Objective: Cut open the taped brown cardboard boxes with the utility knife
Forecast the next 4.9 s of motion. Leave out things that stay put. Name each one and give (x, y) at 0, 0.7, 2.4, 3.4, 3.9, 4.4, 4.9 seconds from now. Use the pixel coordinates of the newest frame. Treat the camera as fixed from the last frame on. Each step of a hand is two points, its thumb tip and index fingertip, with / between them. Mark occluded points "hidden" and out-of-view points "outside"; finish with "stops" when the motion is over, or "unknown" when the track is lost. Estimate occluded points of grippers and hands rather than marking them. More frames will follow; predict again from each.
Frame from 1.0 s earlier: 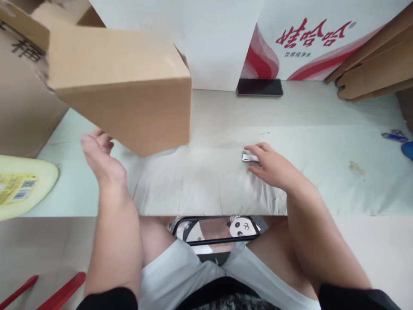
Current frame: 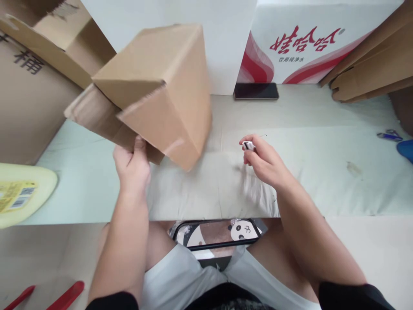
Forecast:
brown cardboard box with clear tape: hidden (194, 137) (227, 158) stops
white utility knife: (248, 146) (250, 149) hidden (279, 164) (265, 165) (266, 164) (293, 171)
right hand: (245, 152)/(240, 148) (230, 154)/(231, 141) unknown

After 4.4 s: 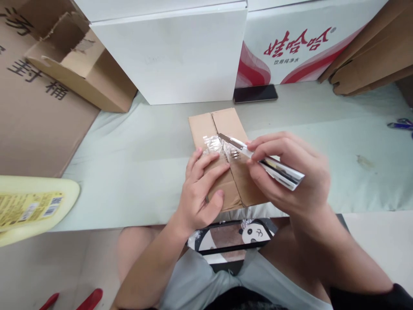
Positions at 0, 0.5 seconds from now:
white utility knife: (261, 161) (282, 165)
right hand: (251, 161)/(249, 170) (259, 165)/(264, 160)

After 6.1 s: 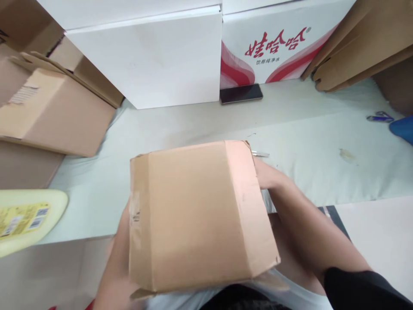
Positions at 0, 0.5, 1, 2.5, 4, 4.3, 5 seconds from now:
brown cardboard box with clear tape: hidden hidden (174, 159) hidden (308, 68) stops
brown cardboard box with torn flap: (55, 110) (55, 110) (55, 110) (55, 110) (162, 177) (171, 193) (175, 182)
right hand: (227, 185)/(216, 164) (238, 136)/(230, 138) (228, 148)/(224, 142) unknown

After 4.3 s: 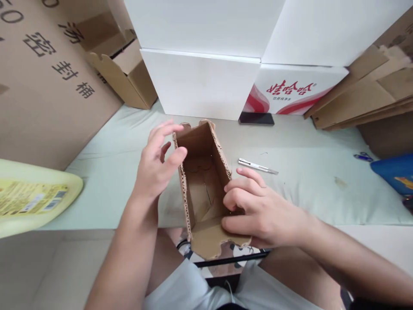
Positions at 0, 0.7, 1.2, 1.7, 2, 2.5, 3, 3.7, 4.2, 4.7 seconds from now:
brown cardboard box with torn flap: (206, 189) (211, 180) (216, 176) (191, 164) (216, 165) (230, 167) (228, 168) (231, 168) stops
white utility knife: (257, 166) (257, 166) (257, 166) (257, 166) (257, 166) (257, 166) (257, 166) (313, 164) (290, 176) (276, 169)
left hand: (184, 151)/(180, 145) (174, 166)/(172, 144) (200, 168)/(200, 153) unknown
right hand: (226, 227)/(233, 228) (244, 186)/(263, 156) (249, 202)/(227, 181) (247, 196)/(253, 154) (250, 194)/(244, 164) (255, 171)/(245, 157) (254, 160)/(250, 149) (297, 161)/(310, 160) (294, 181)/(271, 167) (271, 176)/(272, 161)

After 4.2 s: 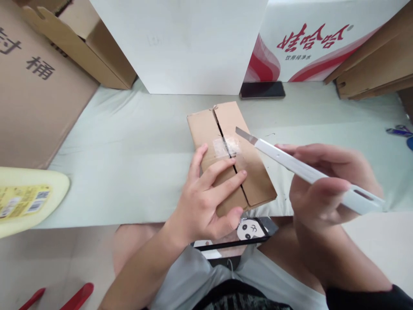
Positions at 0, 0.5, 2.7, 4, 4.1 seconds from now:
brown cardboard box with torn flap: (231, 158) (230, 158) (184, 124) (214, 133) (215, 131)
white utility knife: (310, 172) (286, 162) (275, 138) hidden hidden
left hand: (241, 207)/(250, 177) (238, 203)/(251, 175) (165, 156)/(132, 144) (184, 163)/(176, 149) (182, 161)/(173, 148)
right hand: (318, 183)/(279, 156) (279, 170)/(282, 149) (262, 153)/(267, 134) (241, 163)/(242, 138) (244, 159)/(245, 138)

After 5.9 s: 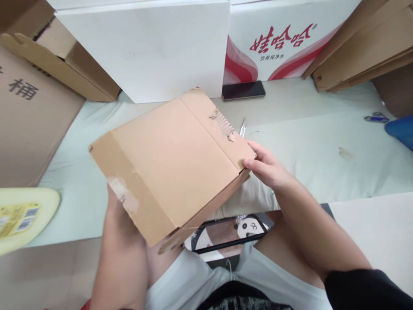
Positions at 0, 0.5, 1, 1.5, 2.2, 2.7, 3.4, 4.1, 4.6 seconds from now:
brown cardboard box with torn flap: (174, 165) (175, 159) (187, 176) (181, 130) outside outside (312, 11) stops
brown cardboard box with tabbed flaps: (68, 59) (68, 59) (68, 59) (68, 59) (68, 59) (68, 59) (68, 59) (58, 88) (153, 171)
right hand: (240, 160)/(229, 148) (243, 170)/(225, 176) (230, 165)/(230, 136) (266, 157)/(235, 150) (397, 131)/(411, 134) outside (179, 117)/(172, 113) (27, 111)/(38, 117) (150, 219)/(148, 226)

